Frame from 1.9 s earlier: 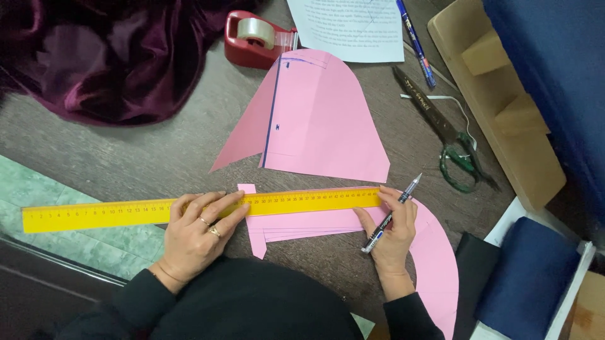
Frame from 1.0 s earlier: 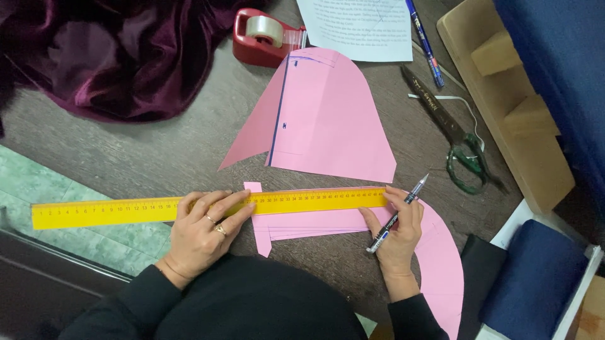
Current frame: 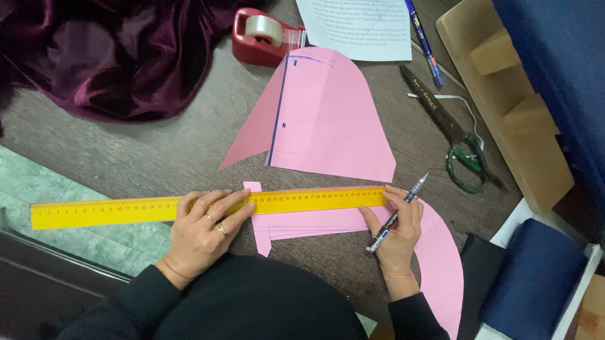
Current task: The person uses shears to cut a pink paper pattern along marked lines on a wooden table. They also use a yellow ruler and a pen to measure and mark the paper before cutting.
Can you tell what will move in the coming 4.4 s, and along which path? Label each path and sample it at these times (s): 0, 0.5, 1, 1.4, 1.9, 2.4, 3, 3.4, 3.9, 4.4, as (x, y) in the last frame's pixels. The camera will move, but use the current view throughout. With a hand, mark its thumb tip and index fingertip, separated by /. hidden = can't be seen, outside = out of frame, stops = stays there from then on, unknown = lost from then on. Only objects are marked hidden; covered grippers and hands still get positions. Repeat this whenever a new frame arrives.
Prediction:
yellow ruler: (211, 207) (211, 206) (211, 206) (211, 206) (211, 206) (211, 207) (214, 205) (212, 205) (215, 204) (215, 219)
black pen: (398, 212) (398, 213) (398, 213) (398, 213) (398, 213) (397, 212) (347, 202) (291, 187) (290, 186) (448, 147)
left hand: (243, 214)/(256, 207) (244, 213)/(256, 206) (244, 213)/(256, 206) (244, 214)/(257, 206) (242, 214)/(256, 205) (241, 217)/(255, 205) (265, 243)/(279, 210) (268, 243)/(280, 207) (268, 242)/(281, 208) (240, 230)/(238, 207)
right hand: (363, 207)/(384, 196) (363, 208)/(384, 196) (362, 207)/(383, 197) (362, 207)/(383, 196) (362, 206)/(383, 196) (363, 207)/(384, 195) (322, 198)/(309, 181) (269, 191)/(261, 190) (269, 189)/(262, 190) (442, 162)/(444, 175)

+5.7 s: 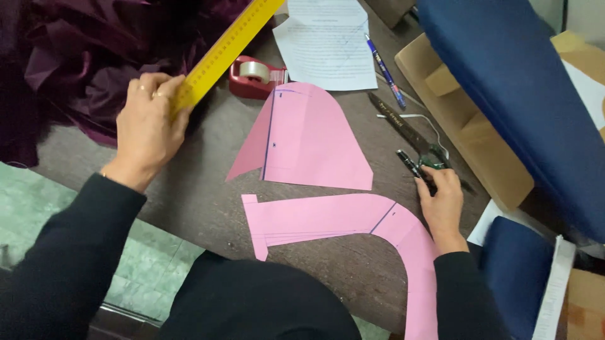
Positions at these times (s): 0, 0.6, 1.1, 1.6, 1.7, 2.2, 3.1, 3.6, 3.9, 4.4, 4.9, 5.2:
yellow ruler: (210, 68) (206, 77) (185, 209) (211, 220) (214, 217) (225, 216) (218, 220) (223, 216) stops
black pen: (413, 168) (443, 159) (458, 216) (372, 208) (372, 207) (380, 206) (408, 186) (383, 202) stops
left hand: (187, 111)/(182, 80) (168, 126)/(164, 115) (139, 216)/(133, 211) (214, 214)/(206, 213) (220, 217)/(212, 208) (231, 226)/(234, 210) (246, 224)/(248, 209) stops
right hand: (418, 179)/(423, 170) (428, 172)/(435, 172) (448, 211)/(447, 200) (343, 220)/(353, 203) (345, 220)/(354, 202) (348, 218)/(362, 201) (406, 181)/(409, 177) (353, 218)/(369, 203) (354, 214)/(371, 199) stops

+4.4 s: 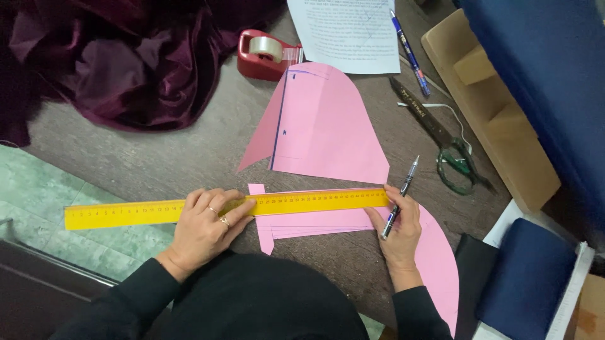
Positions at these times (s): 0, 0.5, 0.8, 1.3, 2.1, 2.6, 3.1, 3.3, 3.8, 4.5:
yellow ruler: (230, 207) (231, 207) (230, 208) (230, 207) (232, 207) (233, 206) (227, 208) (226, 213) (177, 39) (188, 42)
black pen: (401, 196) (400, 196) (400, 196) (400, 196) (378, 199) (294, 185) (421, 166) (438, 163) (413, 132) (413, 142)
left hand: (249, 215)/(252, 204) (250, 214)/(252, 204) (249, 214)/(252, 204) (249, 214)/(252, 204) (252, 213)/(254, 205) (254, 212)/(254, 205) (253, 215)/(254, 200) (258, 216)/(246, 208) (155, 80)/(144, 46) (164, 65)/(158, 45)
right hand: (366, 208)/(387, 195) (366, 207)/(385, 194) (366, 207)/(385, 195) (365, 207)/(385, 194) (359, 193)/(350, 180) (281, 189)/(274, 185) (403, 156)/(397, 153) (445, 173)/(440, 163) (425, 137)/(432, 132) (468, 181)/(476, 153)

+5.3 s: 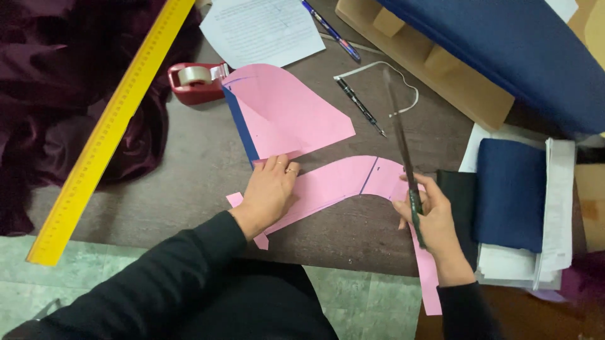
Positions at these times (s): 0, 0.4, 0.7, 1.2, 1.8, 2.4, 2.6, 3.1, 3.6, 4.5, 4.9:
green-handled shears: (406, 165) (427, 184) (457, 174) (414, 154) (424, 213) (407, 209) (395, 211) (391, 190) (388, 188) (387, 192) (386, 193)
curved pink paper pattern strip: (370, 176) (372, 178) (374, 166) (142, 198) (213, 248) (213, 242) (203, 234) (196, 222) stops
left hand: (290, 197)/(294, 172) (296, 199)/(295, 185) (271, 198)/(270, 185) (243, 224)/(238, 224) (292, 239)/(289, 242) (289, 245)/(262, 243) (291, 224)/(249, 213) (304, 216)/(247, 203) (310, 217)/(246, 204) stops
right hand: (394, 203)/(404, 174) (401, 212)/(412, 202) (417, 207)/(431, 195) (397, 186)/(403, 178) (430, 214)/(429, 220) (435, 208)/(411, 192) (425, 210)/(398, 192) (419, 190)/(401, 171) (416, 191)/(397, 171) (414, 195)/(394, 179) (414, 196)/(392, 179)

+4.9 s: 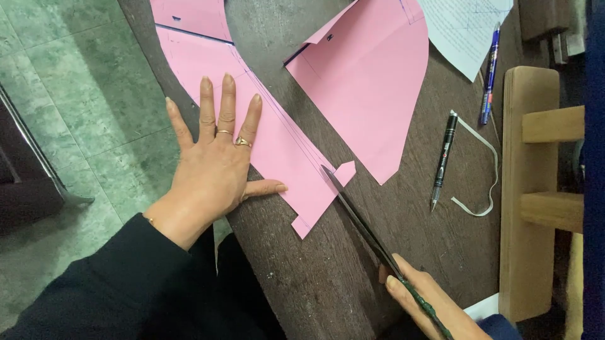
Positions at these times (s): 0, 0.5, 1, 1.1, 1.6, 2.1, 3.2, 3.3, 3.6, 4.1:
curved pink paper pattern strip: (195, 34) (194, 34) (194, 34) (195, 34) (195, 37) (208, 53) (201, 34) stops
right hand: (395, 291)/(388, 253) (392, 286)/(379, 255) (388, 283)/(372, 265) (386, 282)/(371, 269) (396, 296)/(395, 257) (387, 280)/(382, 280) (384, 286)/(382, 258) (383, 285)/(379, 265) (381, 285)/(379, 274) (379, 282)/(385, 288)

